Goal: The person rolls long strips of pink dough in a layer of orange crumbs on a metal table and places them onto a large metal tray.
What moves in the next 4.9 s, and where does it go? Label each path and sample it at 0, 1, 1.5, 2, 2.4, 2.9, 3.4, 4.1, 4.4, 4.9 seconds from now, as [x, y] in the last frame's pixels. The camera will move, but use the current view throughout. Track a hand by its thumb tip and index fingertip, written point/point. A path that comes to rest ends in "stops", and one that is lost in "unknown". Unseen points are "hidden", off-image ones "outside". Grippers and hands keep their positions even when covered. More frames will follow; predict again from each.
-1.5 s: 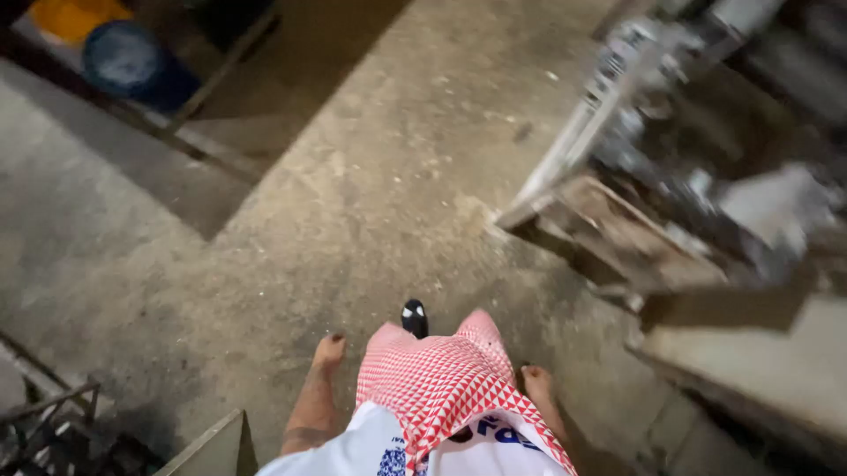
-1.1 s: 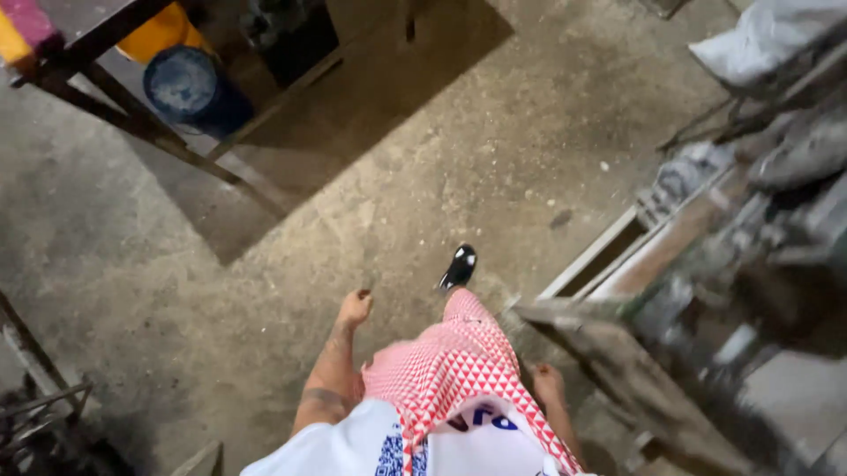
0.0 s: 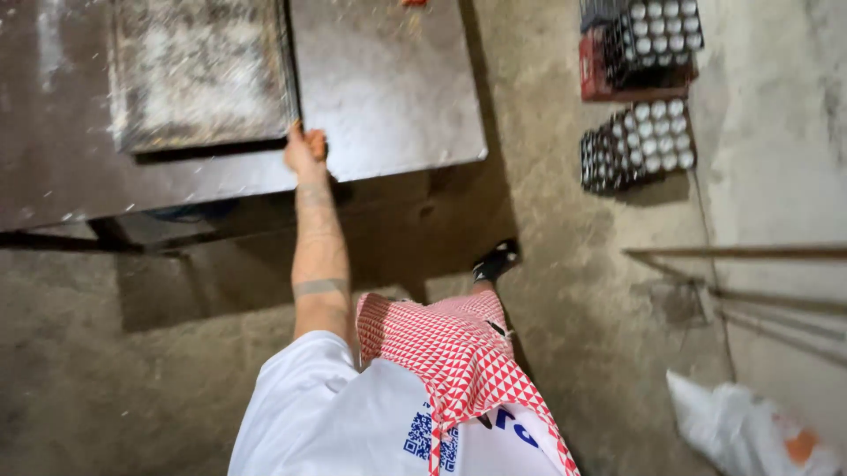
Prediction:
stack of metal baking trays: [201, 66] outside stops
left hand: [288, 109]/[306, 121] outside outside outside outside outside outside outside outside outside
right hand: [531, 367]/[532, 378] outside outside outside outside outside outside outside outside outside

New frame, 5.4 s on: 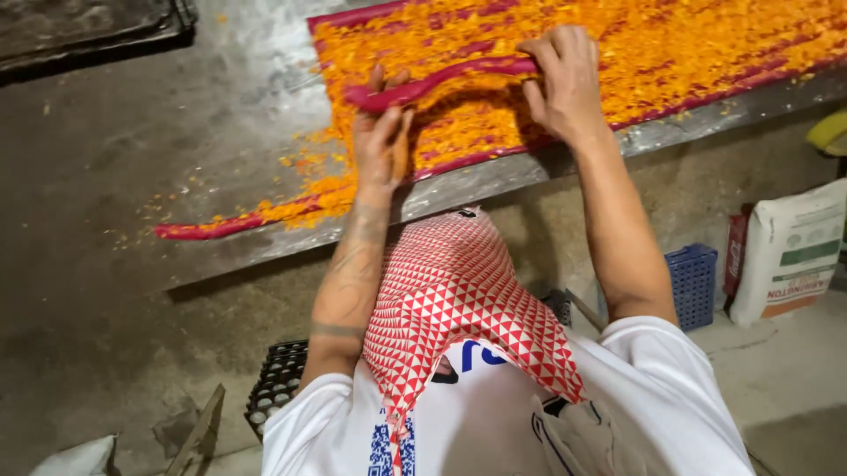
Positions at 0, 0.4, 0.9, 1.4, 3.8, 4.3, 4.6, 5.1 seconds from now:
long pink dough strip: [450, 73] [528, 64] [553, 56] [527, 64] hidden hidden hidden hidden
left hand: [389, 112]/[370, 82] [433, 99]/[453, 51] [468, 113]/[462, 67] [439, 115]/[448, 78] unknown
right hand: [531, 84]/[526, 48] [569, 106]/[570, 75] [558, 102]/[562, 64] [559, 88]/[553, 65] unknown

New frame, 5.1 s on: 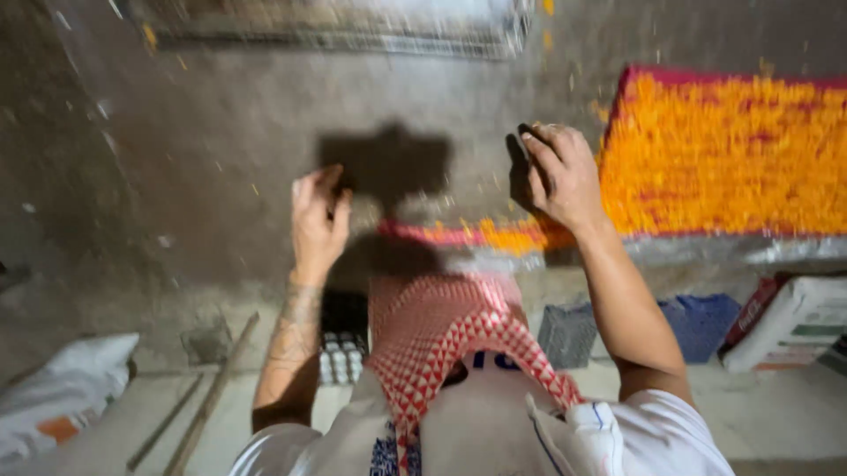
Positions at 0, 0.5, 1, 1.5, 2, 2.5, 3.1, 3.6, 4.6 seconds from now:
long pink dough strip: [483, 235] [492, 240] [487, 234] [611, 253] [713, 215] [717, 179] [708, 180] [715, 189] [706, 160]
left hand: [351, 190]/[340, 163] [426, 256]/[409, 236] [439, 256]/[424, 240] [592, 291]/[586, 269] [676, 242]/[694, 215] [710, 213]/[740, 172] [709, 215]/[740, 178] [715, 235]/[741, 201] [665, 186]/[663, 191]
right hand: [533, 163]/[528, 133] [572, 273]/[584, 253] [549, 267]/[554, 247] [679, 277]/[686, 261] [781, 244]/[808, 221] [760, 215]/[783, 181] [730, 221]/[749, 187] [735, 233]/[758, 203] [786, 184]/[787, 160]

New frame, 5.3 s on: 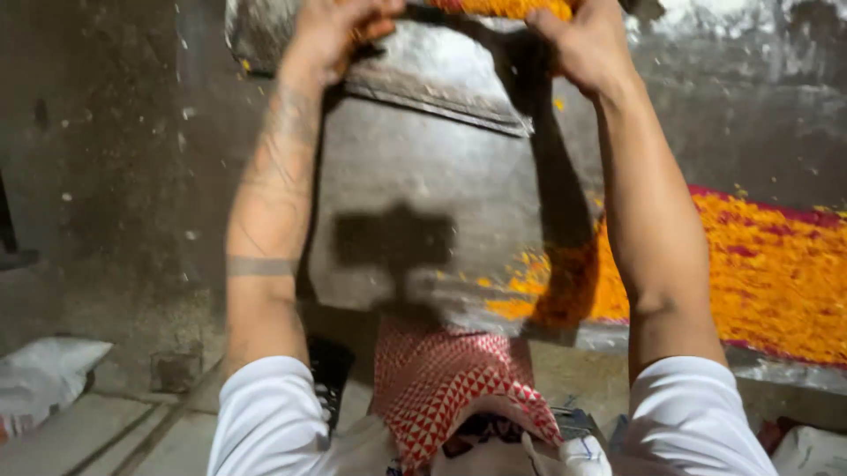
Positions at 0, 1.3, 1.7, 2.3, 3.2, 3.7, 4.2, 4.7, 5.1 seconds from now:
left hand: [390, 22]/[395, 10] outside unknown
right hand: [537, 20]/[541, 21] outside unknown

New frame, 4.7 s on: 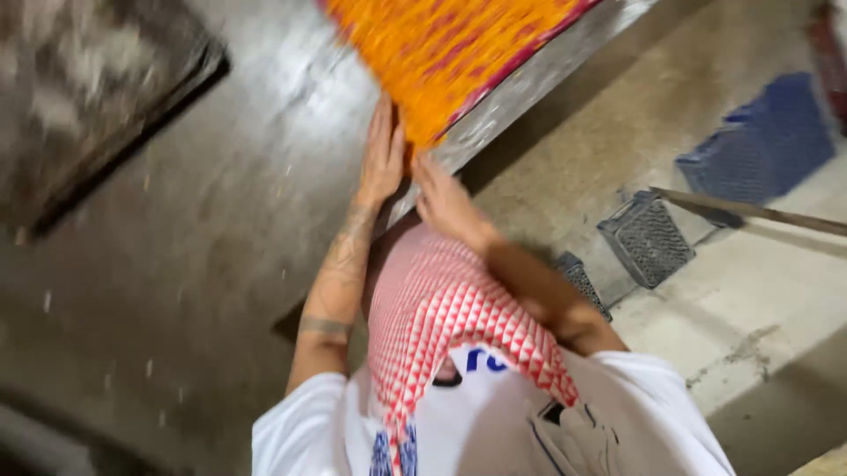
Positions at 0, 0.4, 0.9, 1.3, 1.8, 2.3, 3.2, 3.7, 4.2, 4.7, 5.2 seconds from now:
left hand: [399, 130]/[386, 97] [437, 169]/[371, 117] [417, 141]/[410, 131] [367, 37]/[375, 51] [348, 91]/[313, 80] [390, 104]/[355, 78] [221, 203]/[177, 199] [399, 149]/[369, 121] [439, 144]/[399, 116] [410, 146]/[411, 134] outside
right hand: [419, 198]/[416, 163] [471, 178]/[474, 145] [568, 131]/[567, 106] [648, 81]/[648, 59] [611, 77]/[605, 62] [507, 153]/[503, 134] [366, 157]/[353, 118] [422, 178]/[405, 164] [486, 82]/[474, 70] [557, 64]/[548, 55] [558, 5]/outside

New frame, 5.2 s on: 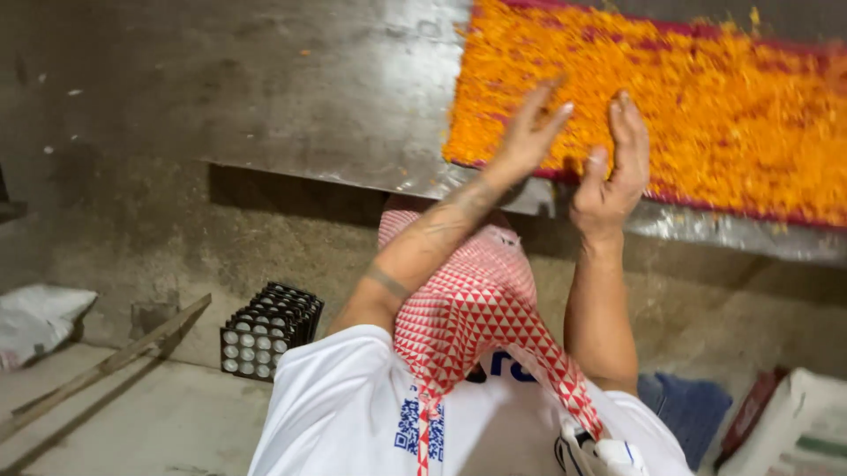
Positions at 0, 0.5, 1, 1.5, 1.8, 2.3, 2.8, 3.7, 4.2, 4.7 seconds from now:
stack of metal baking trays: outside outside outside outside [303, 55] [293, 80] stops
long pink dough strip: outside outside outside outside outside outside [279, 48] [286, 51] [288, 59] [288, 59]
left hand: [574, 111]/[568, 79] outside outside outside [174, 112]/[162, 89] [212, 99]/[190, 68] [191, 52]/[180, 12] [195, 40]/[185, 12] [501, 12]/outside [508, 18]/outside
right hand: [595, 154]/[609, 116] [450, 23]/outside outside [393, 18]/[415, 1] [402, 130]/[418, 112] [367, 131]/[371, 93] [275, 68]/[267, 27] [456, 138]/[469, 113] [598, 60]/[621, 19] [575, 32]/outside

